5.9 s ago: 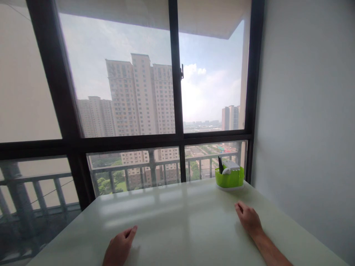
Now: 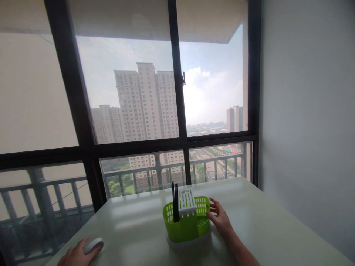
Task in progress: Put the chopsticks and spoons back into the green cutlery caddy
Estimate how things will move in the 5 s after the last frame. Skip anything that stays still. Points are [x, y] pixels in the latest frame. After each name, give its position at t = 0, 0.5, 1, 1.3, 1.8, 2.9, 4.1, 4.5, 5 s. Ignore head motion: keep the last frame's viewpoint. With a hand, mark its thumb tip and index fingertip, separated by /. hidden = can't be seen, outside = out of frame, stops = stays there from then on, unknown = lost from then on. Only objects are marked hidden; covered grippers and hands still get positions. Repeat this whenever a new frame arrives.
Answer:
green cutlery caddy: [187, 220] [187, 220] [187, 220] [187, 220] [187, 220] [186, 218] [116, 197] [116, 203] [116, 203]
bunch of black chopsticks: [176, 205] [176, 205] [176, 206] [176, 206] [128, 223] [111, 242] stops
bunch of white spoons: [90, 248] [88, 250] [85, 253] stops
right hand: [208, 212]/[210, 199] [208, 212]/[210, 199] [209, 212]/[210, 200] [209, 211]/[210, 199] [209, 212]/[210, 199] [207, 212]/[207, 201] [205, 217]/[202, 206] [204, 231]/[201, 219] [205, 234]/[201, 221]

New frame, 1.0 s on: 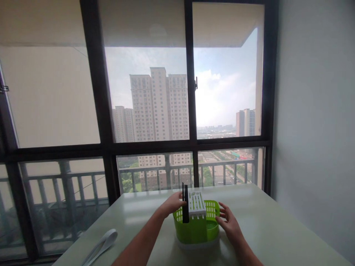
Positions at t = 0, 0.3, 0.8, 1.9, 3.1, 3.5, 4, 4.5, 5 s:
green cutlery caddy: [197, 222] [197, 222] [197, 222] [195, 219] [130, 193] [130, 197] stops
bunch of black chopsticks: [191, 202] [189, 206] [143, 217] [128, 232] stops
right hand: [217, 216]/[219, 204] [218, 216]/[219, 204] [217, 216]/[219, 204] [215, 216]/[215, 205] [213, 221]/[211, 210] [212, 235]/[208, 223] stops

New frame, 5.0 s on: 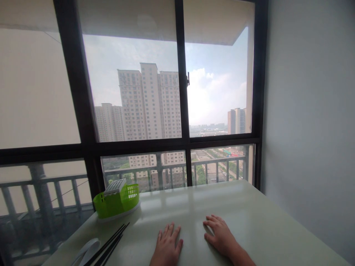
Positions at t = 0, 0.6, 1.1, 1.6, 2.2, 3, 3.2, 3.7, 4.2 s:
green cutlery caddy: [116, 202] [116, 202] [116, 202] [116, 202] [116, 202] [116, 202] [116, 202] [117, 200] [143, 195]

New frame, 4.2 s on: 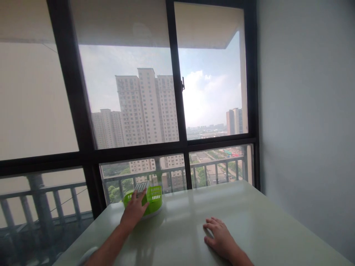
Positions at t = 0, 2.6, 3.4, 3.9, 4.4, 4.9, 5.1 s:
green cutlery caddy: [143, 201] [190, 209] [130, 203] [118, 209] stops
right hand: [207, 239]/[203, 227] [214, 214]/[213, 208] [213, 218]/[210, 215] [211, 217]/[211, 223] [200, 258]/[193, 237] stops

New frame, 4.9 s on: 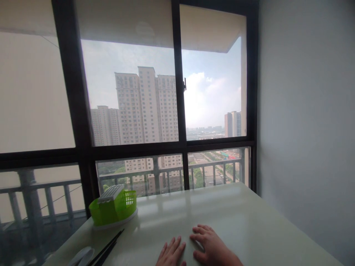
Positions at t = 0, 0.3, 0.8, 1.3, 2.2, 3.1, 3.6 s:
bunch of black chopsticks: [106, 250] [106, 250] [107, 249] [104, 255] [149, 252] [165, 256] [171, 232]
left hand: [182, 265]/[186, 244] [182, 264]/[185, 244] [114, 258]/[110, 250] outside/[98, 264] [142, 265]/[150, 252] [164, 262]/[163, 263] [173, 233]/[175, 235]
right hand: [196, 259]/[189, 238] [196, 259]/[189, 238] [206, 222]/[207, 229] [205, 223]/[206, 229] [205, 225]/[205, 230] [205, 225]/[205, 230] [200, 220]/[195, 229]

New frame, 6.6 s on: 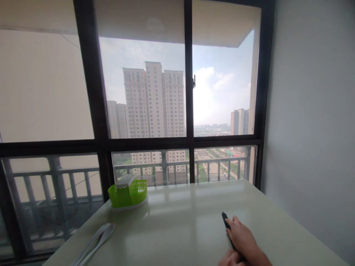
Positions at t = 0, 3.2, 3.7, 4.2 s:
bunch of white spoons: [97, 242] [217, 238] stops
right hand: [230, 229]/[226, 224] [227, 242]/[222, 245] [246, 214]/[244, 214] [245, 218]/[242, 219]

